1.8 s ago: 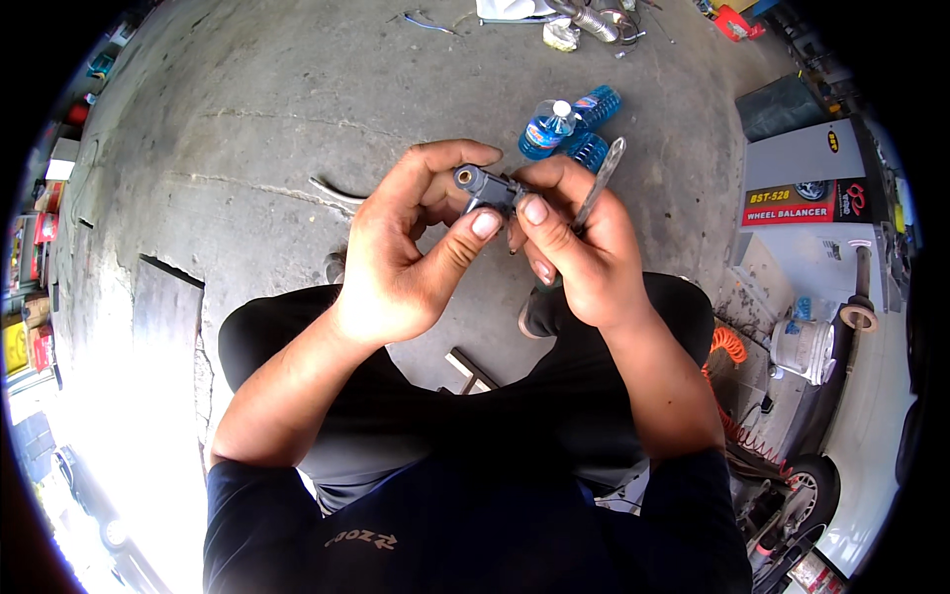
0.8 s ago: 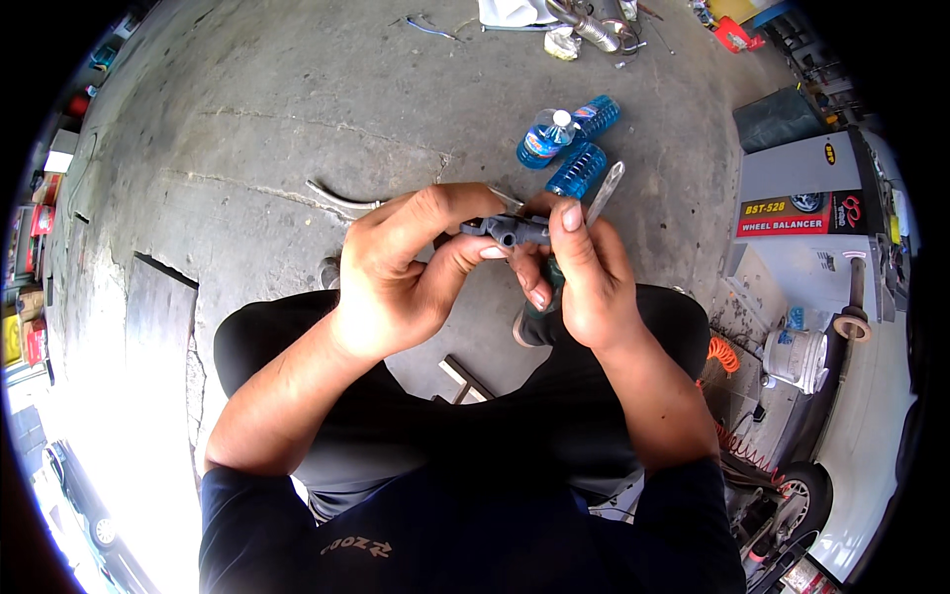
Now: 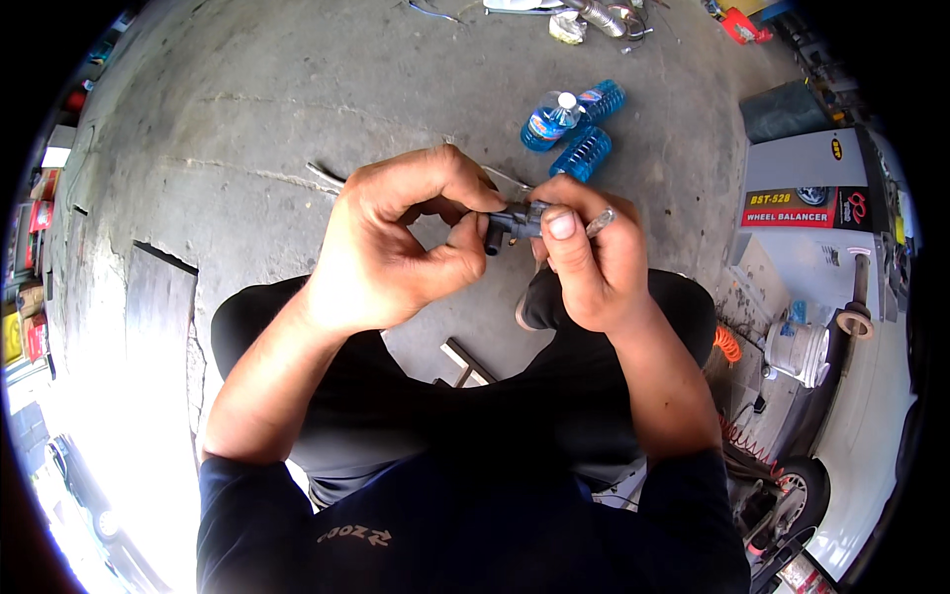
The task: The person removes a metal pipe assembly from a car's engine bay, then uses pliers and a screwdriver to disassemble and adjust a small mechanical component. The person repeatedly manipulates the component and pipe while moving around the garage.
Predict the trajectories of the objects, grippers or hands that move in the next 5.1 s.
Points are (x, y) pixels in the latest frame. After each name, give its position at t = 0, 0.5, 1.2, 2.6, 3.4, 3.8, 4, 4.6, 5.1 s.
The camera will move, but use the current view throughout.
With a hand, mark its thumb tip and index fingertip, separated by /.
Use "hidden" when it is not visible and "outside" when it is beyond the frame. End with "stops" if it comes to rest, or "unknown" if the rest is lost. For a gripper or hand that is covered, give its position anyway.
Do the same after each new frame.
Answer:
small black plastic sensor: (512, 223) (517, 215) (518, 208) (534, 196) (509, 178) (509, 177) (512, 177) (515, 180) (516, 166)
green-handled screwdriver: (589, 232) (594, 213) (598, 204) (610, 204) (567, 220) (567, 221) (571, 223) (573, 225) (571, 231)
left hand: (457, 228)/(488, 216) (471, 227)/(497, 203) (500, 237)/(508, 189) (509, 218)/(516, 182) (491, 200)/(507, 160) (489, 201)/(507, 160) (489, 203)/(510, 161) (491, 203)/(512, 164) (488, 187)/(497, 134)
right hand: (541, 210)/(539, 233) (558, 184)/(550, 239) (572, 173)/(546, 237) (595, 174)/(556, 217) (579, 198)/(538, 191) (579, 202)/(540, 188) (581, 203)/(542, 188) (583, 204)/(546, 192) (568, 159)/(550, 182)

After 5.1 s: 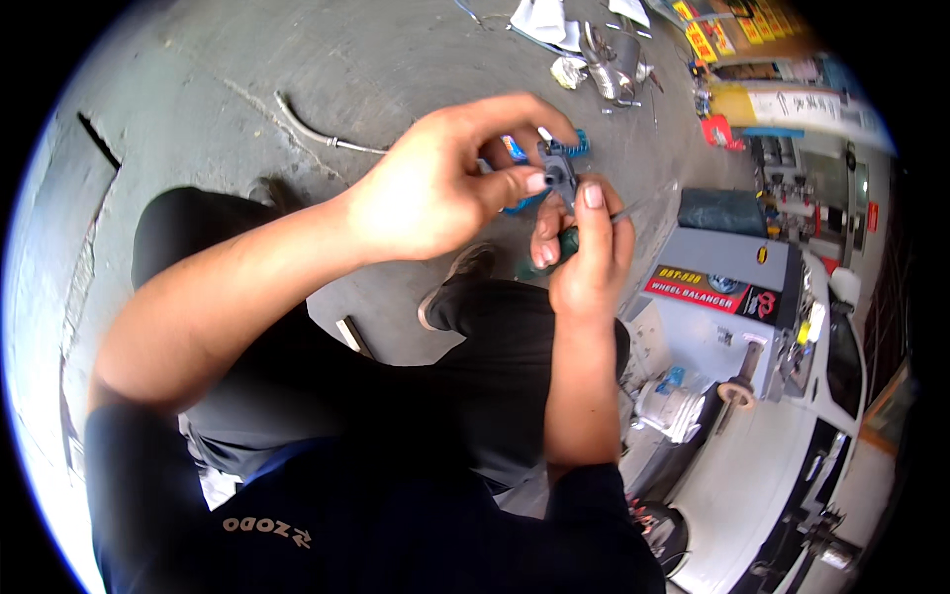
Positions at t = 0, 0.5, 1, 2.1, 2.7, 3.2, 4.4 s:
small black plastic sensor: (558, 169) (738, 239) (739, 254) hidden (786, 313) (753, 278) (762, 285)
green-handled screwdriver: (574, 239) (692, 285) (689, 326) (675, 341) (819, 432) (780, 375) (772, 364)
bent metal pipe assembly with bracket: (371, 150) (411, 147) (419, 156) (431, 148) (312, 17) (242, 269) (216, 296)
left hand: (535, 175)/(561, 138) (413, 174)/(414, 163) (431, 159)/(425, 157) (504, 200)/(514, 183) (322, 12)/(275, 45) (265, 473)/(216, 248) (208, 463)/(195, 288)
right hand: (603, 184)/(569, 194) (750, 260)/(715, 252) (744, 263)/(721, 249) (572, 162)/(549, 164) (749, 294)/(711, 255) (709, 256)/(670, 231) (705, 261)/(667, 244)

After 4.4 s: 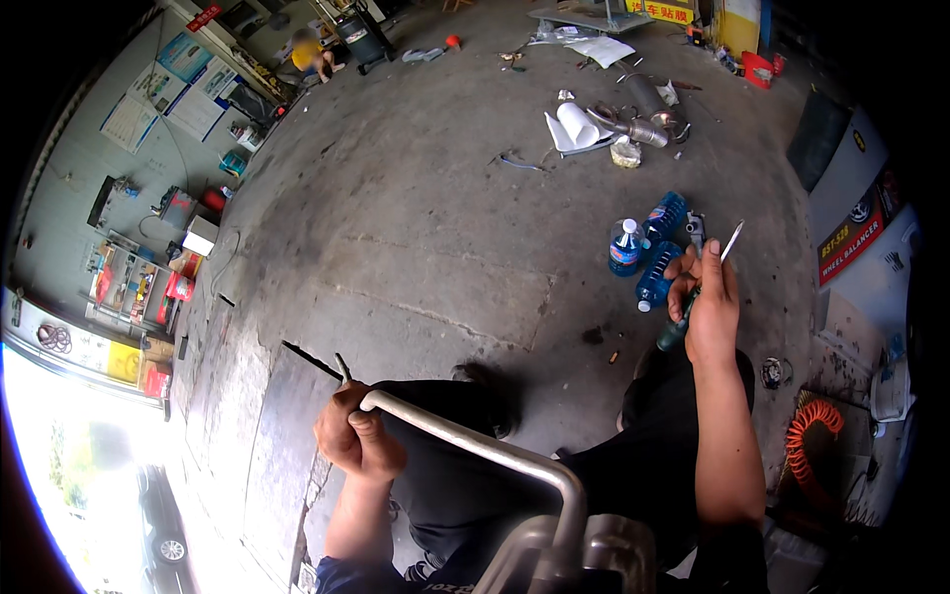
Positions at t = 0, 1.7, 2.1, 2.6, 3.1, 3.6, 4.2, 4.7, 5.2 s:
small black plastic sensor: (695, 227) (587, 357) (576, 376) (566, 356) stops
green-handled screwdriver: (698, 291) (605, 343) (599, 374) (613, 403) (545, 368) stops
bent metal pipe assembly with bracket: (389, 404) (451, 216) (455, 223) (479, 219) (474, 221) (501, 250) (542, 249) (536, 251) (523, 262)
left hand: (359, 412)/(372, 393) (447, 219)/(440, 236) (458, 219)/(448, 231) (481, 219)/(469, 232) (471, 226)/(466, 232) (502, 260)/(491, 262) (547, 249)/(556, 237) (531, 249)/(535, 274) (507, 231)/(531, 278)
right hand: (717, 241)/(686, 256) (595, 351)/(603, 343) (584, 378)/(596, 378) (598, 399)/(602, 400) (615, 223)/(602, 237) (696, 218)/(629, 193) (565, 260)/(558, 265) (563, 269)/(567, 261) (558, 292)/(558, 297)

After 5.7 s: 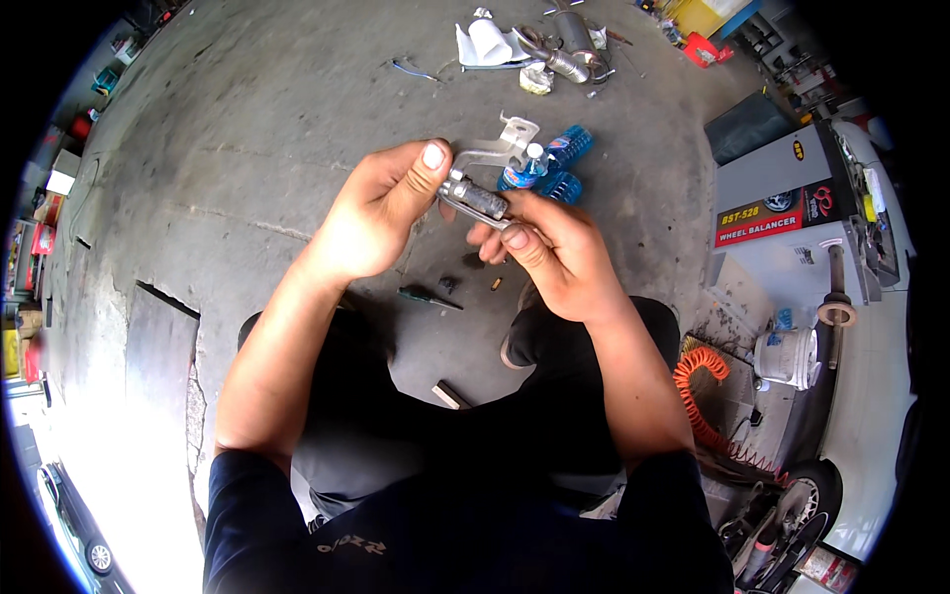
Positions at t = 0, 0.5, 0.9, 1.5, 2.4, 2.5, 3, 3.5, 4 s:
bent metal pipe assembly with bracket: (450, 181) (456, 199) (394, 157) (407, 155) (434, 151) (447, 158) (473, 158) (467, 158) (450, 196)
left hand: (446, 142)/(449, 199) (463, 176)/(459, 199) (418, 121)/(418, 135) (390, 116)/(391, 127) (420, 121)/(420, 156) (434, 131)/(434, 162) (483, 162)/(463, 164) (479, 176)/(446, 159) (508, 271)/(524, 224)
right hand: (502, 227)/(485, 216) (518, 186)/(499, 201) (362, 239)/(356, 207) (201, 392)/(200, 365) (497, 164)/(483, 161) (475, 191)/(466, 182) (507, 181)/(495, 185) (519, 172)/(491, 179) (577, 167)/(542, 199)

